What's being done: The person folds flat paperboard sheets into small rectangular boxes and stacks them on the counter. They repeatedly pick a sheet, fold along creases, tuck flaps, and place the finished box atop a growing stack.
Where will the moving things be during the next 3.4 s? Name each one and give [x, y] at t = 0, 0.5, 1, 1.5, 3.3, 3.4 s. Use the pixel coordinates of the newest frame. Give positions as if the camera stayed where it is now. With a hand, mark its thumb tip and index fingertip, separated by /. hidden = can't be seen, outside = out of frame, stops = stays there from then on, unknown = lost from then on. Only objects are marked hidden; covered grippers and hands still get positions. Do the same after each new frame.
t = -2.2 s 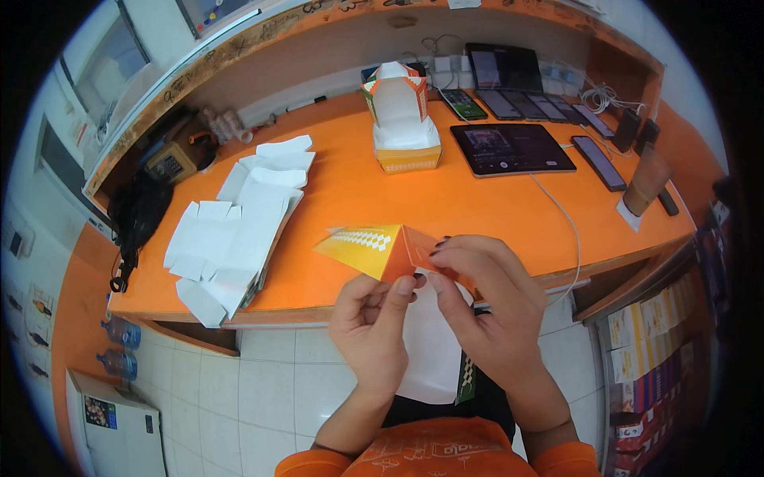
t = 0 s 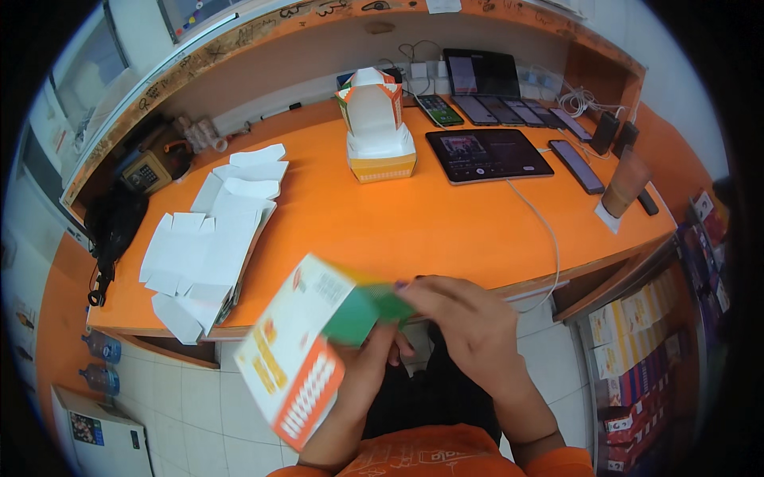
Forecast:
printed paperboard clamshell box: [316, 334] [343, 281] [334, 288] [334, 300] [330, 314] [328, 317]
left hand: [392, 313]/[398, 319] [393, 303]/[394, 290] [405, 319]/[399, 303] [409, 337]/[393, 297] [360, 318]/[372, 293] [368, 317]/[375, 293]
right hand: [435, 307]/[409, 284] [430, 287]/[434, 280] [418, 301]/[423, 295] [422, 335]/[427, 312] [411, 320]/[411, 306] [412, 322]/[413, 309]

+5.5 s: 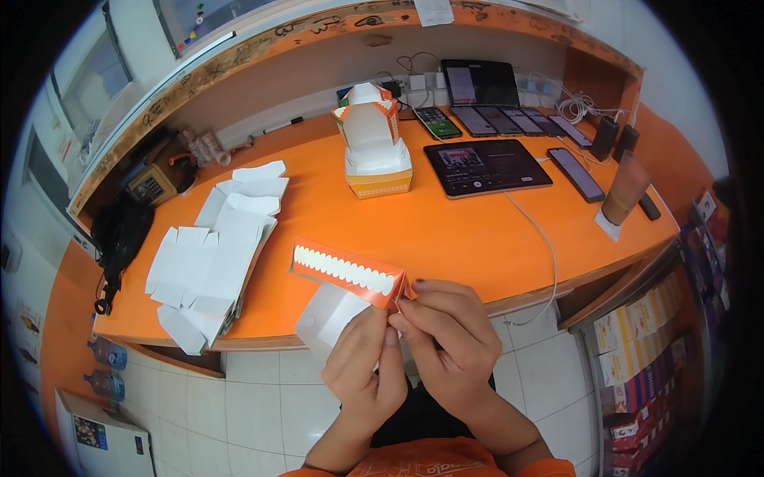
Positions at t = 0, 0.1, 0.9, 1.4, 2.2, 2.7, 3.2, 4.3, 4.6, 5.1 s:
printed paperboard clamshell box: [349, 292] [347, 292] [350, 317] [389, 370] [378, 363] [355, 361] [398, 426] [358, 111] [369, 121] [371, 104]
left hand: [387, 326]/[386, 298] [381, 329]/[382, 294] [377, 343]/[385, 310] [310, 350]/[315, 308] [349, 385]/[332, 370] [249, 354]/[260, 329] [367, 415]/[363, 400] [327, 115]/[332, 117] [343, 118]/[347, 122] [347, 101]/[351, 107]
right hand: [401, 317]/[407, 302] [398, 318]/[403, 302] [407, 326]/[411, 316] [435, 357]/[443, 293] [418, 382]/[422, 364] [406, 362]/[426, 298] [442, 431]/[423, 394] [388, 95]/[386, 105] [394, 112]/[392, 116] [412, 113]/[408, 124]

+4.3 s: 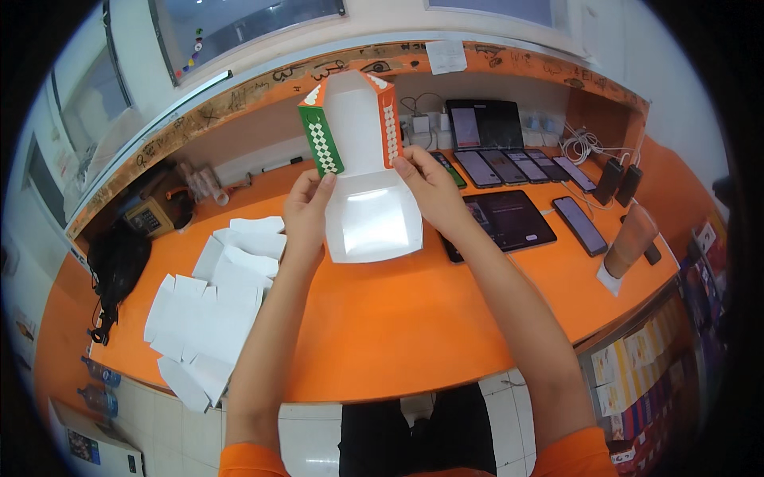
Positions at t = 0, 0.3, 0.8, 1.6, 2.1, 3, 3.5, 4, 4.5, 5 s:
printed paperboard clamshell box: [362, 173] [372, 176] [374, 155] [373, 179] [372, 186] [371, 198] [370, 189] [375, 195] [386, 188] [379, 175]
stack of nested paperboard boxes: hidden hidden [377, 219] [374, 221] [378, 229] [378, 229] [378, 229] [374, 242] [376, 189] [332, 114]
left hand: [329, 176]/[334, 177] [344, 172]/[349, 176] [349, 151]/[353, 157] [348, 178]/[350, 174] [346, 183]/[350, 177] [340, 194]/[347, 189] [345, 189]/[342, 184] [352, 199]/[356, 201] [360, 184]/[351, 179] [336, 153]/[337, 146]
right hand: [394, 156]/[391, 165] [399, 168]/[396, 170] [417, 168]/[412, 176] [407, 186]/[408, 177] [408, 197]/[403, 178] [410, 200]/[389, 174] [399, 187]/[406, 181] [396, 206]/[406, 178] [393, 170]/[398, 172] [398, 162]/[395, 138]

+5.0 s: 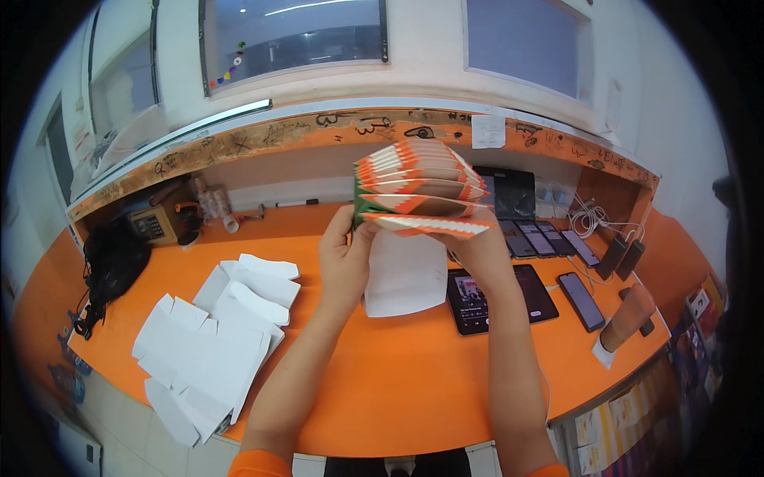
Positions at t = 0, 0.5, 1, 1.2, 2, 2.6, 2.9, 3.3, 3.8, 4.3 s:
printed paperboard clamshell box: [408, 244] [417, 244] [430, 243] hidden hidden hidden hidden hidden hidden hidden
stack of nested paperboard boxes: [415, 209] [411, 271] [403, 217] [399, 248] [346, 301] [379, 293] [388, 297] [388, 288] [373, 293] [398, 322]
left hand: [372, 218]/[373, 208] [397, 238]/[359, 202] [369, 242]/[364, 239] [369, 225]/[389, 214] [353, 254]/[345, 247] [381, 271]/[385, 254] [368, 258]/[369, 241] [362, 230]/[368, 219] [351, 255]/[348, 249] [260, 363]/[243, 359]
right hand: [428, 234]/[427, 208] [467, 215]/[444, 186] [471, 241]/[448, 192] [393, 246]/[397, 218] [354, 321]/[367, 271] [375, 334]/[379, 294] [386, 327]/[395, 291] [391, 318]/[399, 282] [389, 315]/[395, 278] [397, 313]/[402, 289]

